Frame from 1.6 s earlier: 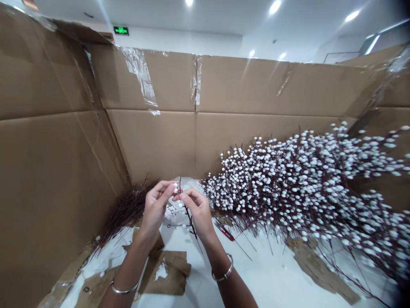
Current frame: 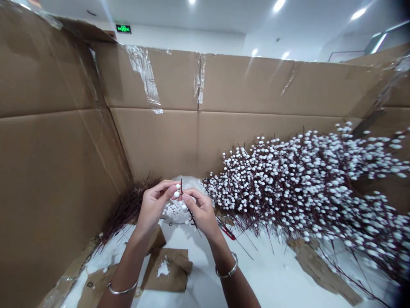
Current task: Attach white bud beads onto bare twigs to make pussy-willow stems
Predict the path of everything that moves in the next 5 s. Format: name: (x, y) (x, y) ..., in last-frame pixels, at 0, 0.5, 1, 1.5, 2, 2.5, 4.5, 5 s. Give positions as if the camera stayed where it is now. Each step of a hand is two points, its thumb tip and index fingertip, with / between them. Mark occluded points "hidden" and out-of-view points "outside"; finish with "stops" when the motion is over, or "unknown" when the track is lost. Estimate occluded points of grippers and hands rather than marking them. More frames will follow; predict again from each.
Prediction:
right hand: (185, 195)/(175, 197) (185, 194)/(177, 201) (185, 194)/(179, 203) (185, 195)/(181, 205) (184, 195)/(181, 205) (182, 196)/(177, 204) (179, 196)/(175, 196) (149, 206)/(145, 206)

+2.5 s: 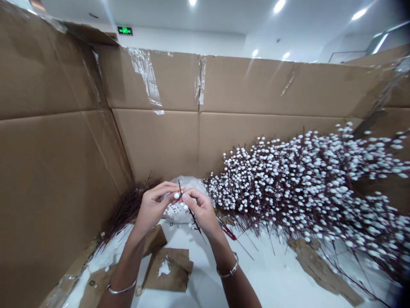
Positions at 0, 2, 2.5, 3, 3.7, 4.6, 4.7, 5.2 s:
bare brown twig: hidden hidden hidden hidden (139, 195) (156, 216) stops
right hand: (183, 195)/(178, 203) (179, 196)/(176, 196) (150, 206)/(146, 206) (147, 202)/(144, 202) (158, 216)/(156, 214) (192, 269)/(194, 268) (192, 268)/(194, 268) (190, 266)/(191, 261)

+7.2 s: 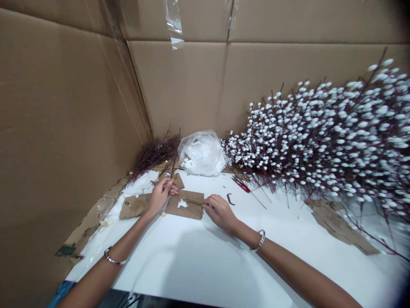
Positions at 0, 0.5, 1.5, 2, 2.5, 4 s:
bare brown twig: (174, 162) (174, 161) (188, 80) (197, 74) (197, 75) (204, 79)
narrow cardboard strip: (194, 201) (195, 199) (219, 101) (216, 102) (215, 103) (219, 101)
left hand: (173, 180)/(174, 183) (174, 181)/(174, 184) (192, 120)/(193, 124) (195, 118)/(197, 122) (196, 118)/(197, 122) (197, 122)/(198, 124)
right hand: (205, 205)/(203, 206) (207, 202)/(205, 203) (225, 123)/(228, 116) (225, 123)/(226, 116) (225, 123)/(225, 116) (229, 121)/(229, 114)

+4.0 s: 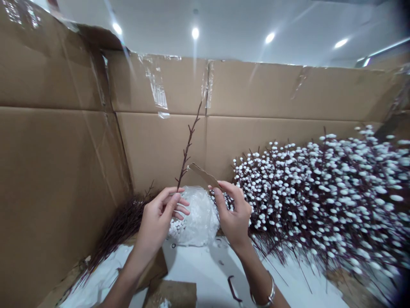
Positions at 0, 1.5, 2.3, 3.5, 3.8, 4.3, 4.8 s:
bare brown twig: (188, 150) (196, 155) (198, 158) stops
narrow cardboard strip: (205, 175) (215, 171) (220, 169) stops
right hand: (218, 191)/(217, 184) (225, 185)/(225, 180) (230, 188)/(231, 180) stops

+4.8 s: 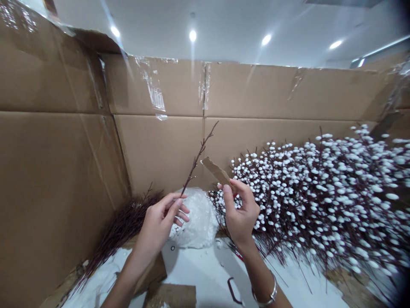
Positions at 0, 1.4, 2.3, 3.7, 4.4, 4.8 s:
bare brown twig: (196, 161) (200, 163) (204, 175) (200, 167) stops

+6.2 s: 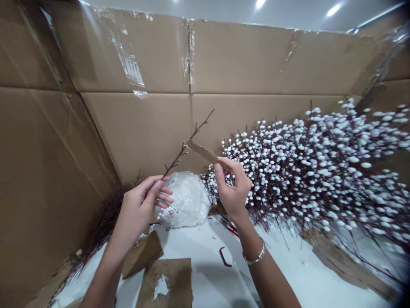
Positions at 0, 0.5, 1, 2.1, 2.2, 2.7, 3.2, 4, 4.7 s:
bare brown twig: (184, 147) (182, 146) (185, 146) (183, 145) (183, 145) (172, 143) (178, 180) (168, 205) (166, 206)
narrow cardboard strip: (204, 152) (211, 148) (210, 150) (215, 147) (219, 145) (198, 173) (175, 273) (176, 275) (183, 263)
left hand: (164, 181)/(169, 181) (163, 181)/(168, 180) (165, 182)/(169, 181) (162, 181)/(168, 181) (163, 181)/(168, 181) (154, 178)/(161, 178) (165, 207)/(170, 205) (156, 240)/(162, 235) (155, 240)/(161, 235)
right hand: (218, 168)/(217, 160) (222, 164)/(223, 160) (220, 164)/(220, 160) (225, 163)/(227, 158) (228, 162)/(230, 158) (211, 179)/(210, 177) (190, 269)/(190, 270) (192, 282)/(190, 280) (197, 262)/(200, 263)

